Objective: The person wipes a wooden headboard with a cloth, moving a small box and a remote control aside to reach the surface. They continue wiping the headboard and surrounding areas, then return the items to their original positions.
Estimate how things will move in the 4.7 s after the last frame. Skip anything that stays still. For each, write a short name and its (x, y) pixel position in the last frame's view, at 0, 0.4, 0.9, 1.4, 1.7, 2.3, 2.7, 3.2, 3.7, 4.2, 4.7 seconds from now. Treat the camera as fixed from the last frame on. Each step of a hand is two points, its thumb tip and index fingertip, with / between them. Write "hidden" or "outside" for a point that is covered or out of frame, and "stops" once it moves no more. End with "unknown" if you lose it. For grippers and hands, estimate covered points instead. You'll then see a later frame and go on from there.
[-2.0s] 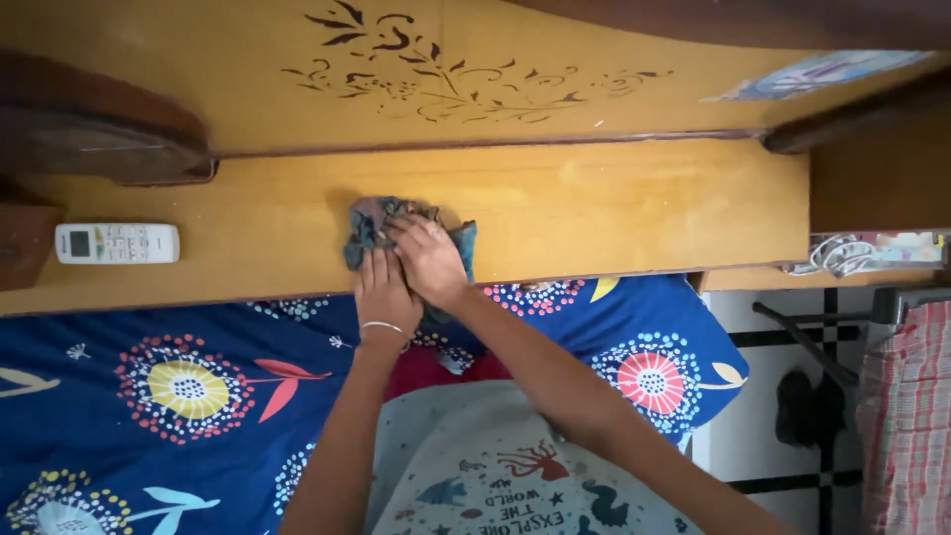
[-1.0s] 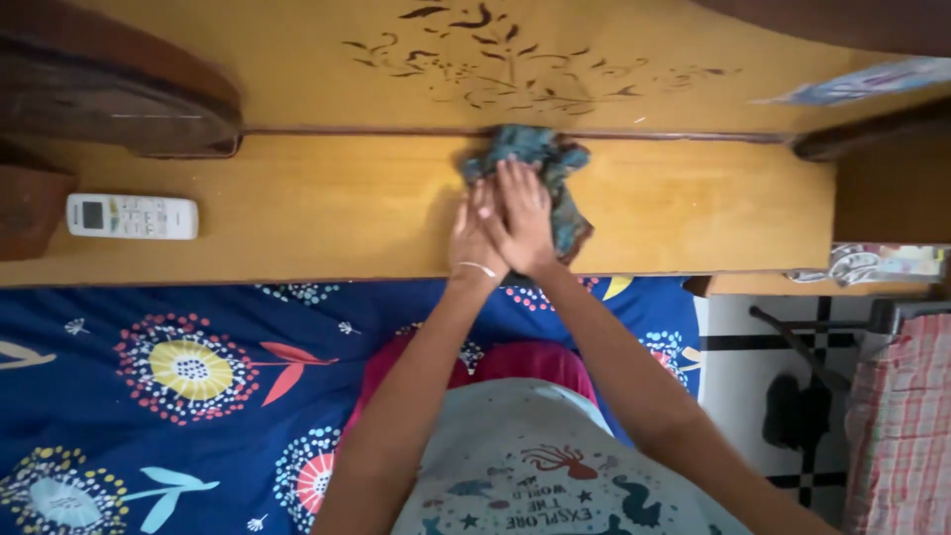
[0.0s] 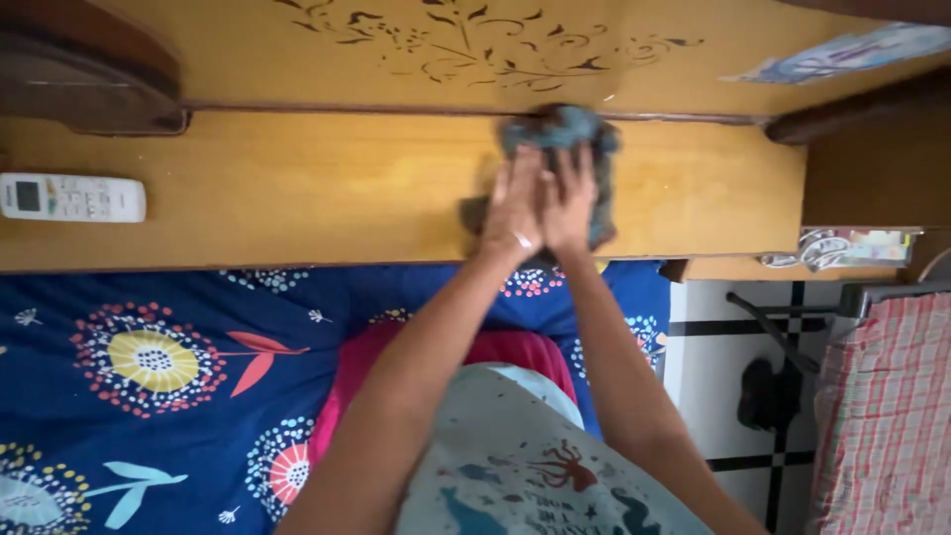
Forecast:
teal patterned cloth: (553, 171) (570, 206) (413, 206) (296, 2) outside outside outside outside (562, 49) (260, 135) (379, 130)
left hand: (552, 204)/(543, 160) (554, 242)/(549, 198) (408, 236)/(397, 215) (288, 49)/(234, 18) outside outside outside (548, 40)/outside (544, 94)/(560, 55) (285, 107)/(295, 90) (412, 141)/(407, 114)
right hand: (547, 176)/(562, 148) (545, 229)/(569, 195) (415, 200)/(407, 191) (246, 39)/(189, 4) (380, 26)/outside (361, 67)/outside outside (577, 40)/(634, 2) (597, 69)/(634, 62) (297, 156)/(288, 134) (432, 144)/(422, 134)

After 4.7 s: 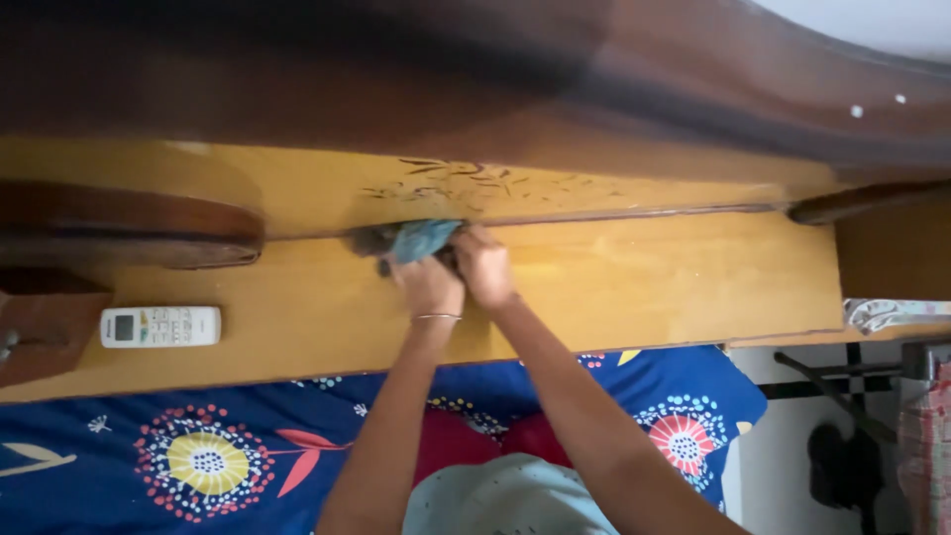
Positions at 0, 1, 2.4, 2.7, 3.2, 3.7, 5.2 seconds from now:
teal patterned cloth: (416, 242) (530, 206) (282, 139) (214, 156) (560, 152) (99, 71) outside
left hand: (444, 249)/(439, 228) (539, 240)/(531, 203) (360, 143)/(251, 118) (343, 137)/(191, 145) (574, 191)/(608, 128) (107, 41)/outside (278, 61)/outside
right hand: (461, 248)/(452, 241) (548, 209)/(563, 194) (357, 189)/(348, 160) (314, 206)/(296, 171) (623, 171)/(637, 165) (184, 255)/(176, 61) (326, 96)/outside

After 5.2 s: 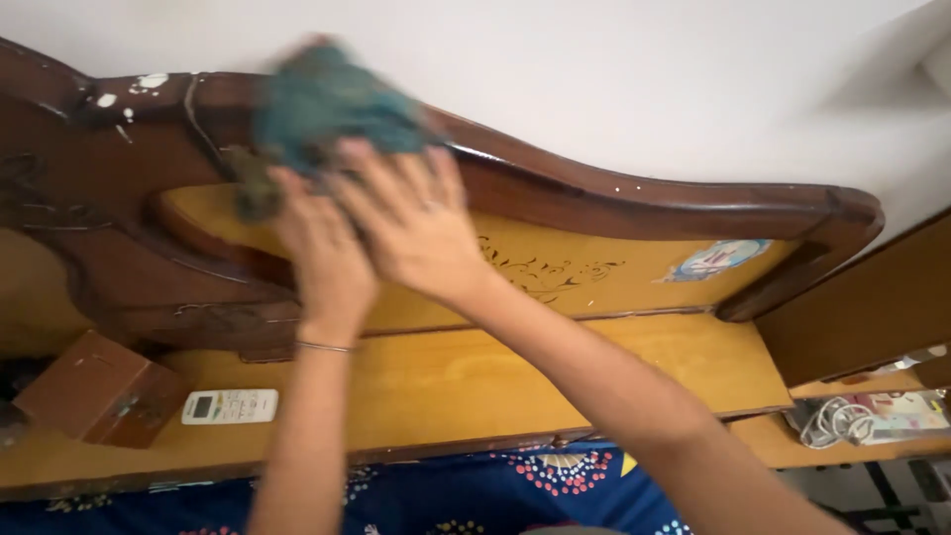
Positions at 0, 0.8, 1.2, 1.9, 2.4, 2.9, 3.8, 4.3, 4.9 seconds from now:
teal patterned cloth: (339, 126) (467, 167) (397, 172) (724, 216) (698, 215) (804, 243) (683, 214) (826, 238) (771, 221)
left hand: (348, 200)/(282, 164) (448, 221)/(471, 149) (415, 214)/(427, 149) (699, 267)/(733, 225) (673, 264)/(707, 220) (785, 277)/(825, 245) (654, 271)/(693, 224) (837, 277)/(879, 249) (726, 262)/(772, 211)
right hand: (374, 213)/(336, 166) (483, 208)/(531, 147) (431, 199)/(430, 111) (693, 236)/(746, 208) (683, 251)/(725, 204) (791, 251)/(847, 238) (656, 269)/(701, 214) (822, 263)/(857, 252) (770, 236)/(780, 210)

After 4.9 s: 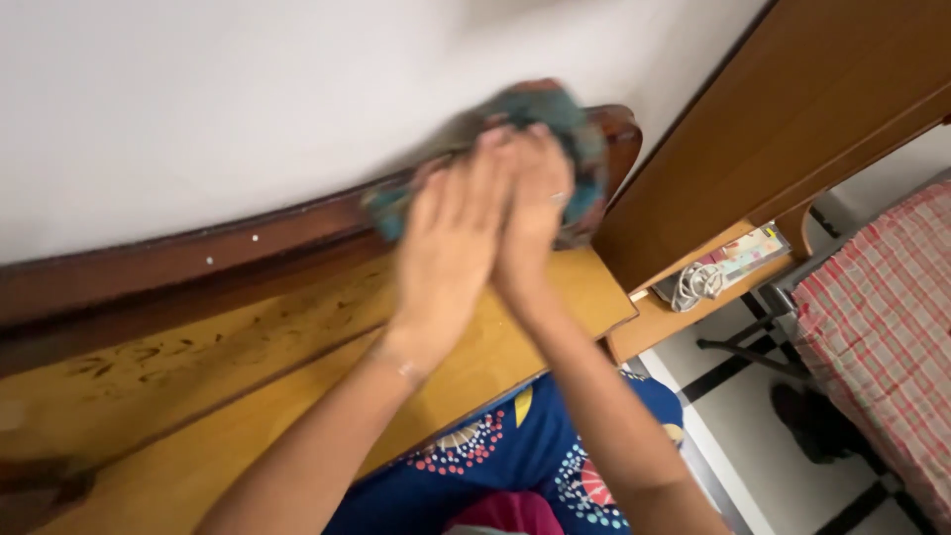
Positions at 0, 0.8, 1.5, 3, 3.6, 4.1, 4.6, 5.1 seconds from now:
teal patterned cloth: (505, 156) (616, 110) (293, 313) (215, 438) (371, 339) (297, 336) (102, 403) (306, 299)
left hand: (480, 221)/(498, 145) (586, 172)/(622, 128) (225, 346)/(189, 336) (212, 473)/(184, 462) (365, 357)/(348, 334) (289, 346)/(289, 327) (122, 463)/(121, 417) (374, 346)/(309, 301)
right hand: (511, 175)/(510, 137) (595, 130)/(654, 96) (274, 336)/(293, 295) (191, 472)/(151, 455) (359, 358)/(363, 307) (278, 340)/(310, 312) (111, 459)/(62, 428) (249, 330)/(287, 277)

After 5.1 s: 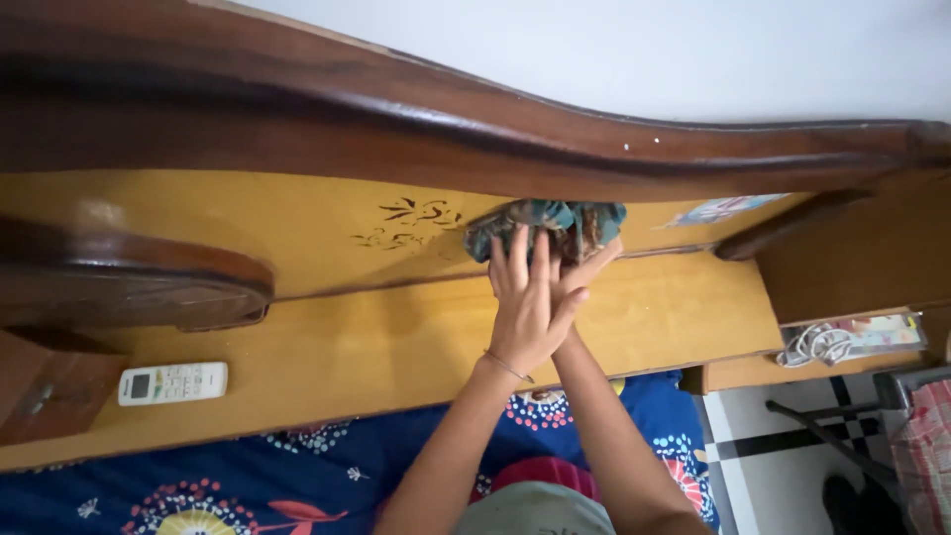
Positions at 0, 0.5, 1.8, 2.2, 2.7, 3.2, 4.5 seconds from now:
teal patterned cloth: (547, 230) (292, 214) (518, 232) (665, 238) (581, 264) (646, 222) (683, 248)
left hand: (584, 294)/(539, 234) (354, 296)/(284, 228) (561, 309)/(507, 223) (666, 309)/(659, 234) (590, 302)/(602, 262) (591, 259)/(633, 224) (657, 270)/(690, 253)
right hand: (483, 237)/(553, 205) (312, 255)/(287, 202) (538, 244)/(561, 215) (655, 245)/(692, 228) (572, 273)/(580, 256) (641, 235)/(678, 225) (684, 263)/(689, 262)

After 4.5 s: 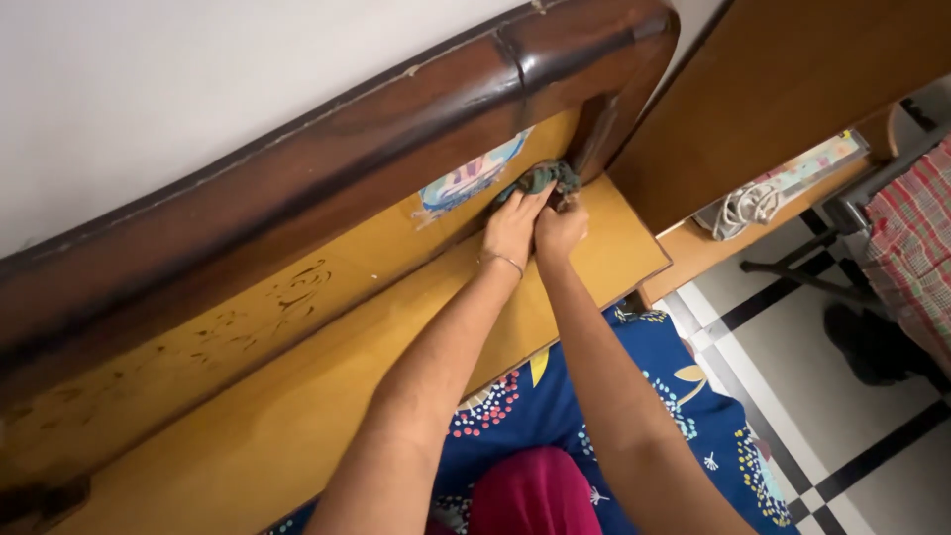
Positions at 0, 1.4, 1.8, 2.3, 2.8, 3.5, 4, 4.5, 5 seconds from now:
teal patterned cloth: (541, 181) (458, 228) (472, 197) (452, 171) (439, 195) (496, 167) (453, 217) (375, 273) (525, 180)
left hand: (522, 221)/(547, 185) (480, 282)/(470, 235) (475, 275)/(454, 228) (463, 247)/(435, 191) (461, 260)/(446, 210) (498, 255)/(471, 196) (426, 282)/(429, 244) (449, 309)/(438, 281) (502, 256)/(472, 201)
right hand: (550, 196)/(556, 191) (491, 231)/(484, 210) (483, 199)/(498, 167) (481, 175)/(494, 134) (451, 197)/(451, 162) (512, 165)/(520, 123) (472, 212)/(480, 177) (373, 298)/(357, 276) (553, 160)/(574, 133)

